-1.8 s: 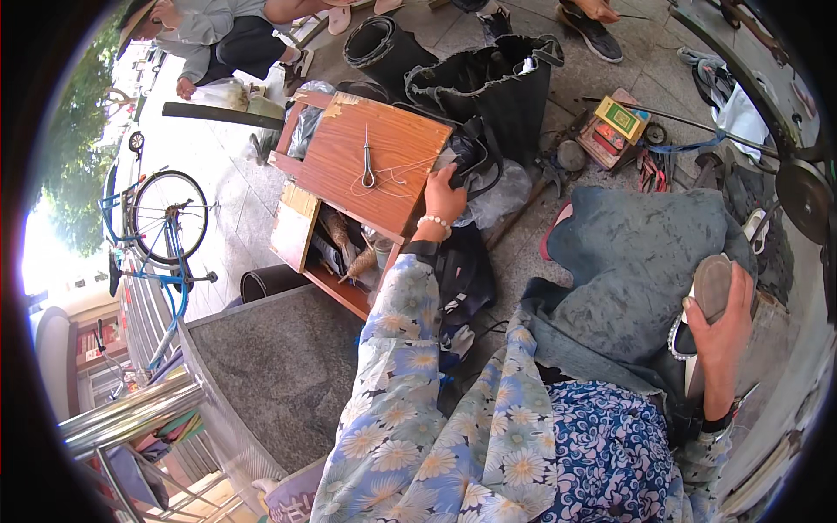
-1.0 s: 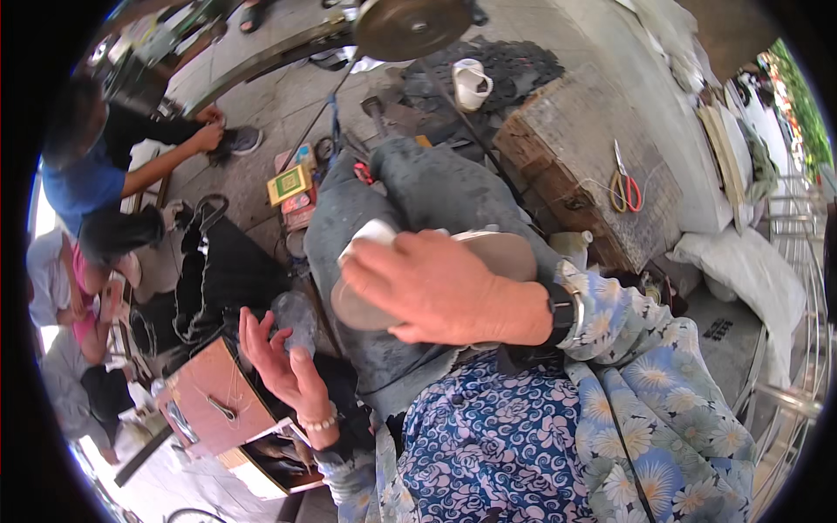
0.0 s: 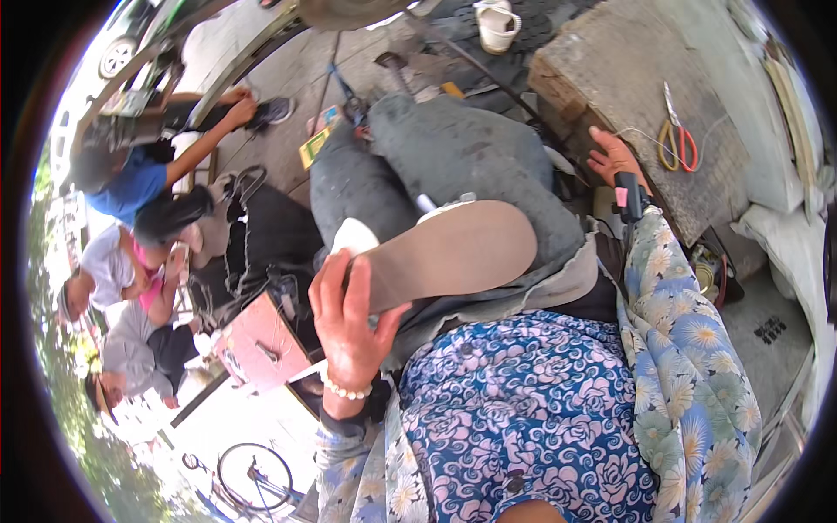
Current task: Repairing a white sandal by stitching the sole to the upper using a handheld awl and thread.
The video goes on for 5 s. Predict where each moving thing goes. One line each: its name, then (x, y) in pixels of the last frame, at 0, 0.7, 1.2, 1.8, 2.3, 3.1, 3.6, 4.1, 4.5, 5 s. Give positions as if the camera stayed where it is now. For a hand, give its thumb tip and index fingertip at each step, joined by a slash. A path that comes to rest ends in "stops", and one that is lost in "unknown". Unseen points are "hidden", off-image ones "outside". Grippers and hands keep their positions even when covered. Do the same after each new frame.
white sandal with pearl strap: (438, 255) (386, 230) (413, 233) stops
length of white thread: (650, 139) (709, 128) (601, 207) (564, 267) (675, 247) (566, 247) (457, 193) (415, 346) (386, 227) (460, 191)
left hand: (403, 300)/(363, 254) (376, 280)/(386, 261) (542, 362)/(604, 289) (392, 318)/(392, 315) (316, 338)/(321, 309) (270, 329)/(254, 333) (303, 318)/(297, 318) (405, 314)/(393, 309) (330, 253)/(326, 246) (359, 249)/(358, 245)
right hand: (596, 130)/(600, 134) (745, 122)/(727, 106) (543, 354)/(537, 348) (648, 212)/(660, 211) (813, 187)/(794, 145) (683, 116)/(703, 123) (684, 94)/(673, 82) (456, 340)/(413, 298) (513, 188)/(508, 186) (585, 145)/(585, 140)

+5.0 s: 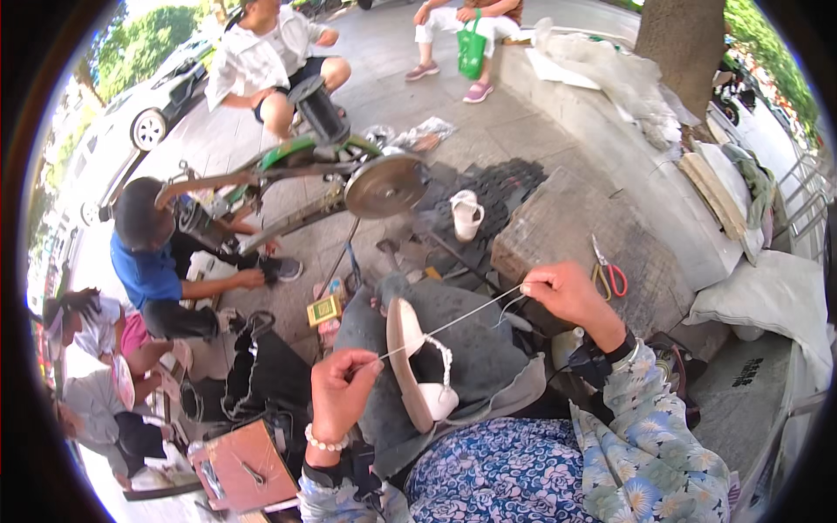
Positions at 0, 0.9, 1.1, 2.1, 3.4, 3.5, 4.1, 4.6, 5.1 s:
white sandal with pearl strap: (418, 366) (418, 366) (418, 366) (398, 369) (428, 355) (432, 352) (430, 353) stops
length of white thread: (451, 323) (545, 267) (500, 314) (446, 339) hidden hidden (469, 323) stops
metal stitching awl: (251, 471) (251, 471) (251, 471) (251, 471) (243, 471) (245, 464) (384, 411) (403, 412) (406, 410)
left hand: (378, 364)/(378, 361) (386, 368)/(378, 373) (404, 392)/(386, 371) (431, 428)/(411, 408) (248, 465)/(246, 472) (247, 461)/(244, 469) (393, 432)/(391, 405) (410, 431)/(418, 407) (412, 433)/(419, 408)
right hand: (531, 291)/(531, 289) (629, 261)/(602, 288) (555, 285)/(538, 297) (432, 416)/(418, 392) (479, 378)/(463, 353) (478, 379)/(464, 356) (467, 383)/(457, 370) stops

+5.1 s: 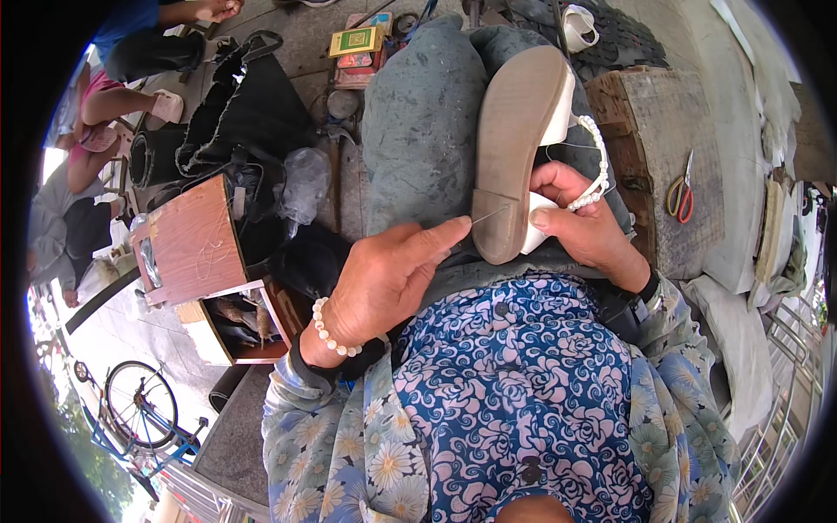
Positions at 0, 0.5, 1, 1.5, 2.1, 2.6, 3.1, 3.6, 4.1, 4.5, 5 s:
white sandal with pearl strap: (521, 154) (522, 154) (522, 153) (516, 154) (518, 157) (519, 157) (522, 159) (527, 160) (522, 160) (488, 155) (468, 149)
length of white thread: (572, 146) (575, 145) (573, 144) (571, 144) (589, 159) (597, 181) (601, 189) (602, 189) (599, 188) (568, 154) (604, 234)
metal stitching awl: (460, 228) (455, 224) (464, 213) (461, 218) (461, 228) (462, 234) (468, 234) (473, 237) (467, 245) (441, 220) (386, 214)
left hand: (431, 254)/(461, 224) (420, 254)/(451, 221) (405, 244)/(451, 211) (388, 251)/(450, 216) (387, 270)/(451, 230) (400, 276)/(452, 240) (428, 280)/(464, 244) (435, 278)/(474, 243) (445, 285)/(470, 253) (421, 240)/(440, 220) (515, 289)/(594, 253)
right hand: (533, 218)/(522, 190) (529, 221)/(519, 194) (526, 224)/(516, 198) (515, 226)/(508, 202) (502, 246)/(496, 219) (497, 253)/(486, 229) (497, 260)/(486, 233) (501, 264)/(493, 231) (498, 269)/(481, 228) (533, 286)/(497, 223) (545, 366)/(542, 333)

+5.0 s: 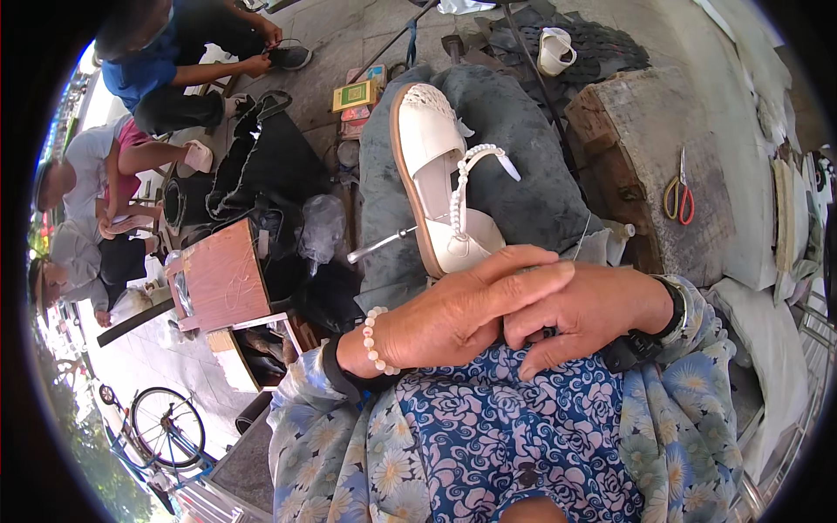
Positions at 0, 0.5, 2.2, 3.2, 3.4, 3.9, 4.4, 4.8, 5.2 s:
white sandal with pearl strap: (442, 183) (442, 183) (444, 195) (467, 172) (481, 191) (485, 195) (493, 192) (469, 203) (469, 203)
length of white thread: (581, 242) (498, 292) (460, 250) hidden hidden (465, 277) (439, 333) (393, 294) (403, 243)
metal stitching awl: (382, 243) (382, 243) (414, 254) (438, 245) (443, 244) (439, 275) (339, 389) (308, 354) (323, 330)
left hand: (500, 303)/(560, 258) (461, 290)/(460, 287) (434, 259)/(427, 277) (428, 272)/(444, 235) (433, 268)/(445, 239) (413, 326)/(449, 278) (309, 415)/(333, 364) (302, 363)/(304, 348) (332, 334)/(339, 332)
right hand: (531, 373)/(529, 342) (537, 305)/(533, 300) (484, 255)/(471, 257) (460, 252)/(454, 208) (463, 267)/(468, 217) (486, 287)/(477, 257) (497, 292)/(482, 246) (530, 260)/(511, 203) (551, 228)/(528, 195)

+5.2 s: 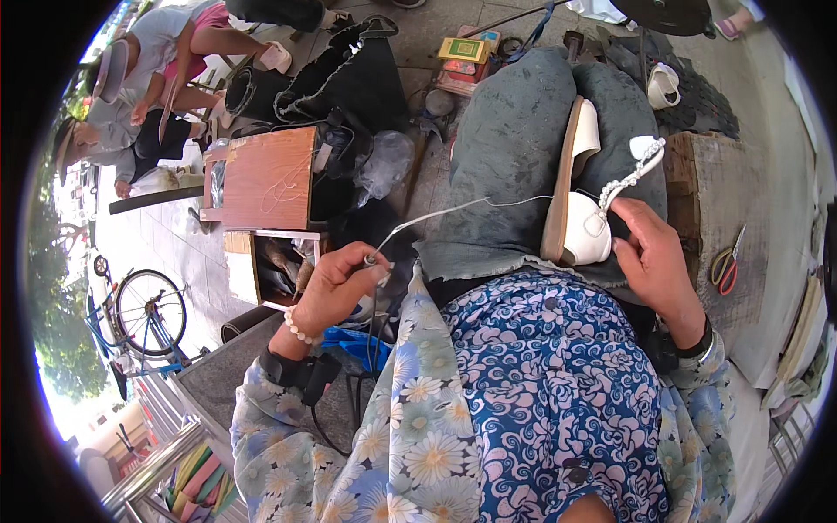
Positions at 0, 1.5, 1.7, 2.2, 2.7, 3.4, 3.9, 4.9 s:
length of white thread: (484, 200) (531, 226) (541, 274) (512, 282) (468, 232) (512, 199) (512, 244) (566, 228)
metal stitching awl: (373, 258) (475, 217) (488, 252) (485, 288) (431, 230) (508, 286) (336, 192) (275, 250)
left hand: (378, 265)/(385, 266) (459, 237)/(465, 216) (469, 269)/(478, 250) (467, 303)/(475, 290) (435, 255)/(444, 244) (500, 307)/(501, 299) (352, 192)/(354, 194) (276, 252)/(278, 258)
right hand: (626, 240)/(618, 202) (546, 215)/(541, 206) (571, 273)/(557, 264) (537, 235)/(530, 236) (493, 233)/(461, 214) (535, 178)/(524, 180) (601, 268)/(614, 263) (639, 248)/(640, 239)

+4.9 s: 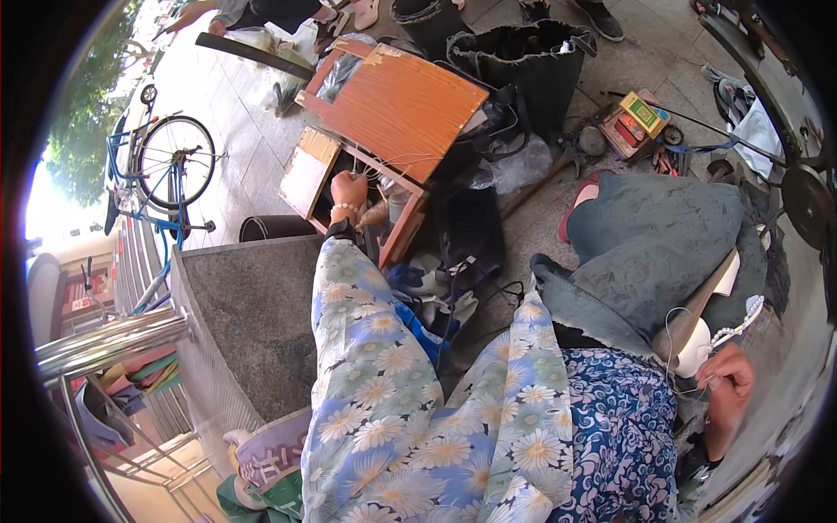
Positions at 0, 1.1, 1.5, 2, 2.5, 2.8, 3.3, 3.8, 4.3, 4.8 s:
white sandal with pearl strap: (696, 314) (696, 314) (696, 314) (696, 314) (696, 314) (696, 314) (677, 309) (722, 288) (735, 311) (726, 328)
length of white thread: (674, 333) (682, 325) (748, 306) (632, 283) (648, 329) (663, 305) (772, 260) (699, 376) (701, 331) (722, 322)
metal stitching awl: (356, 177) (429, 178) (696, 281) (529, 228) (596, 312) (636, 312) (741, 257) (650, 390) (680, 275) (719, 272)
left hand: (356, 179)/(353, 186) (462, 188)/(472, 188) (707, 308)/(707, 316) (537, 224)/(558, 247) (615, 347)/(610, 358) (657, 340)/(654, 349) (762, 293)/(748, 309) (667, 418)/(667, 421) (700, 287)/(704, 302) (732, 308)/(729, 303)
right hand: (712, 378)/(715, 372) (756, 336)/(758, 334) (774, 333)/(779, 333) (687, 339)/(685, 325) (683, 380)/(680, 371) (689, 387)/(700, 366) (662, 322)/(665, 298) (724, 315)/(725, 282) (729, 360)/(738, 331) (713, 385)/(723, 337)

